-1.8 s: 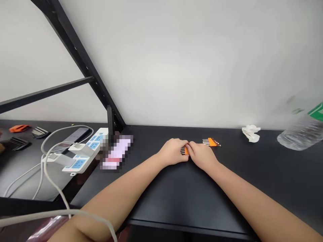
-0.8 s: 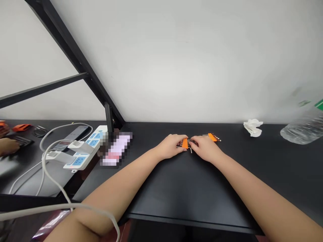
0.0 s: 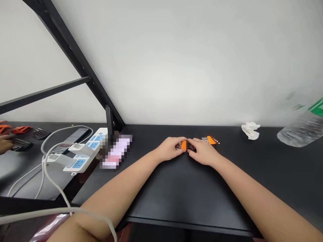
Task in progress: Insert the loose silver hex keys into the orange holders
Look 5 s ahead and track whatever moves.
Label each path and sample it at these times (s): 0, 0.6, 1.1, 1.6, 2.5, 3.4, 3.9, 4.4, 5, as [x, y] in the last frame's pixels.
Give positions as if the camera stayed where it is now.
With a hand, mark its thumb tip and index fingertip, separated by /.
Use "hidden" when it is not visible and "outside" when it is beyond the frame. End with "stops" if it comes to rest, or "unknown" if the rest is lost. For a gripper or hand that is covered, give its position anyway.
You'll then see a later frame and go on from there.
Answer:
orange hex key holder: [184, 145] [183, 140] [184, 143] [184, 143] [182, 144] [184, 141] [170, 128] [170, 134] [169, 134]
left hand: [185, 149]/[189, 142] [186, 145]/[187, 137] [188, 148]/[190, 136] [186, 149]/[188, 134] [185, 150]/[187, 133] [186, 149]/[188, 133] [174, 131]/[174, 124] [171, 136]/[173, 130] [168, 136]/[173, 133]
right hand: [189, 150]/[187, 144] [185, 149]/[184, 138] [185, 150]/[181, 140] [185, 151]/[182, 145] [186, 152]/[184, 149] [184, 150]/[183, 148] [185, 150]/[183, 147] [185, 150]/[183, 147] [187, 152]/[188, 153]

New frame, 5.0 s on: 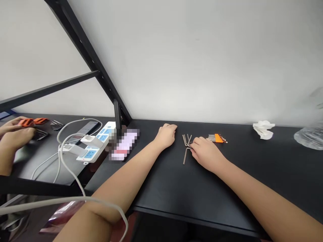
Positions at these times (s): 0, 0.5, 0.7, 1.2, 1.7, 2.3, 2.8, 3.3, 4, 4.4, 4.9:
orange holder filled with hex keys: [219, 138] [219, 138] [219, 138] [219, 138] [219, 138] [219, 138] [219, 136] [221, 139] [223, 144] stops
left hand: [174, 132]/[178, 129] [172, 131]/[177, 127] [172, 130]/[175, 127] [171, 129]/[177, 130] [186, 138]/[182, 137] [188, 147]/[190, 138] [188, 144]/[192, 139] [194, 140]/[191, 141] [187, 143]/[185, 145] [185, 148]/[179, 148] [188, 145]/[179, 147]
right hand: [193, 148]/[193, 150] [198, 146]/[199, 150] [201, 146]/[204, 152] [200, 151]/[205, 157] [198, 150]/[197, 150] [200, 146]/[196, 147] [205, 142]/[202, 140] [209, 134]/[203, 131] [196, 141]/[195, 143] [193, 148]/[188, 148] [192, 146]/[189, 146]

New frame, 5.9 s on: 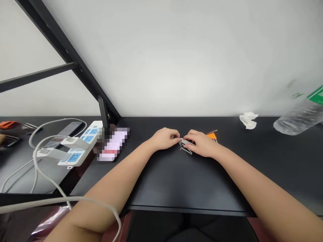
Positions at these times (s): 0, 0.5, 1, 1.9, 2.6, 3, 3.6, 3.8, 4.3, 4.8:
orange hex key holder: hidden [172, 130] [175, 128] [180, 133] [182, 133] [181, 132] [174, 126] [176, 127] [179, 131] [175, 128]
largest silver hex key: hidden hidden hidden [191, 128] [190, 130] [184, 137] [179, 126] [183, 129] [187, 133] hidden
large silver hex key: hidden hidden hidden [195, 148] [195, 148] [195, 148] [195, 142] [199, 127] [191, 128] [183, 129]
left hand: [180, 140]/[178, 140] [172, 134]/[178, 127] [179, 130]/[176, 127] [185, 135]/[183, 133] [186, 136]/[185, 131] [185, 134]/[183, 129] [179, 128]/[178, 122] [182, 131]/[179, 124] [185, 134]/[182, 134] [179, 130]/[180, 128]
right hand: [185, 144]/[183, 143] [187, 148]/[186, 148] [193, 146]/[192, 149] [192, 127]/[190, 127] [189, 134]/[184, 130] [190, 132]/[182, 128] [199, 143]/[198, 143] [197, 129]/[194, 126] [195, 127]/[191, 124] [187, 140]/[182, 127]

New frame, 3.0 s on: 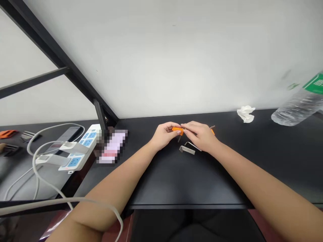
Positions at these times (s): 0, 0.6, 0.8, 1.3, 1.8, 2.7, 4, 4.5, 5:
orange hex key holder: [178, 130] [171, 125] [173, 126] [176, 130] [172, 127] [174, 127] [169, 129] [171, 129] [175, 134]
largest silver hex key: [181, 135] [176, 125] [180, 127] [184, 130] hidden hidden hidden hidden hidden
large silver hex key: [193, 145] [192, 140] [195, 124] [187, 126] [179, 127] hidden hidden hidden hidden
medium silver hex key: [189, 149] [189, 149] [189, 149] [189, 149] [189, 149] [193, 125] hidden hidden hidden
medium silver hex key: [188, 150] [188, 150] [188, 150] [188, 150] [188, 150] [188, 150] [188, 150] [194, 153] [185, 133]
left hand: [182, 132]/[180, 128] [176, 127]/[175, 121] [179, 129]/[176, 122] [182, 132]/[179, 132] [176, 129]/[177, 126] [176, 129]/[177, 125] [173, 128]/[173, 126] [175, 130]/[175, 128] [179, 135]/[180, 135]
right hand: [186, 130]/[179, 126] [197, 140]/[196, 140] [194, 127]/[191, 123] [191, 124]/[187, 122] [185, 138]/[179, 126] [188, 130]/[187, 127] [199, 144]/[195, 144] [202, 153]/[202, 155] [187, 132]/[187, 132]

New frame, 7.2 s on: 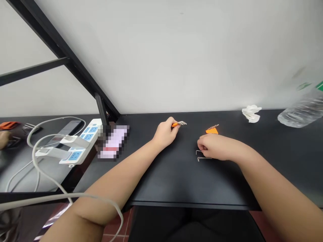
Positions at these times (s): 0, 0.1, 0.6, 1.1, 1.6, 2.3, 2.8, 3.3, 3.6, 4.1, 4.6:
orange hex key holder: [175, 125] [175, 127] [180, 130] [179, 131] [180, 132] [181, 132] [180, 131] [179, 129] [182, 129] [182, 130] [184, 134]
small silver hex key: [199, 151] [197, 149] [190, 127] [184, 129] [186, 130] [183, 130] hidden hidden hidden hidden hidden
thin silver hex key: [204, 158] [204, 158] [204, 158] [204, 158] [204, 158] [204, 158] [204, 158] [204, 158] [200, 157] [190, 145] [191, 133]
left hand: [179, 126]/[176, 127] [178, 127]/[176, 129] [182, 131]/[182, 133] [182, 132]/[181, 135] [181, 132]/[182, 135] [182, 134]/[180, 136] [182, 131]/[181, 134] [179, 131]/[179, 133] [180, 131]/[180, 133] [183, 132]/[183, 134] [186, 135]/[186, 136]
right hand: [208, 152]/[207, 154] [206, 149]/[205, 152] [193, 129]/[191, 129] [190, 131]/[186, 133] [190, 130]/[184, 134] [183, 134]/[180, 129] [187, 131]/[185, 135] [207, 149]/[207, 152] [206, 157]/[207, 159] [198, 150]/[198, 150] [193, 133]/[191, 137]

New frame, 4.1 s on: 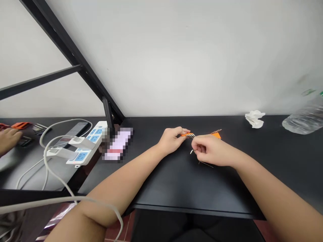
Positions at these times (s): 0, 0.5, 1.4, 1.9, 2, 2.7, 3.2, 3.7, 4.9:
thin silver hex key: [193, 150] [194, 138] [193, 138] [190, 135] hidden hidden hidden hidden hidden
thinnest silver hex key: [206, 164] [206, 164] [206, 164] [206, 164] [206, 164] [206, 164] [188, 155] [191, 134] hidden
right hand: [201, 155]/[200, 155] [196, 138]/[194, 141] [195, 138]/[193, 143] [192, 137]/[188, 139] [191, 138]/[187, 136] [203, 148]/[201, 148] [196, 156]/[195, 158] [194, 135]/[192, 135] [183, 142]/[180, 123]

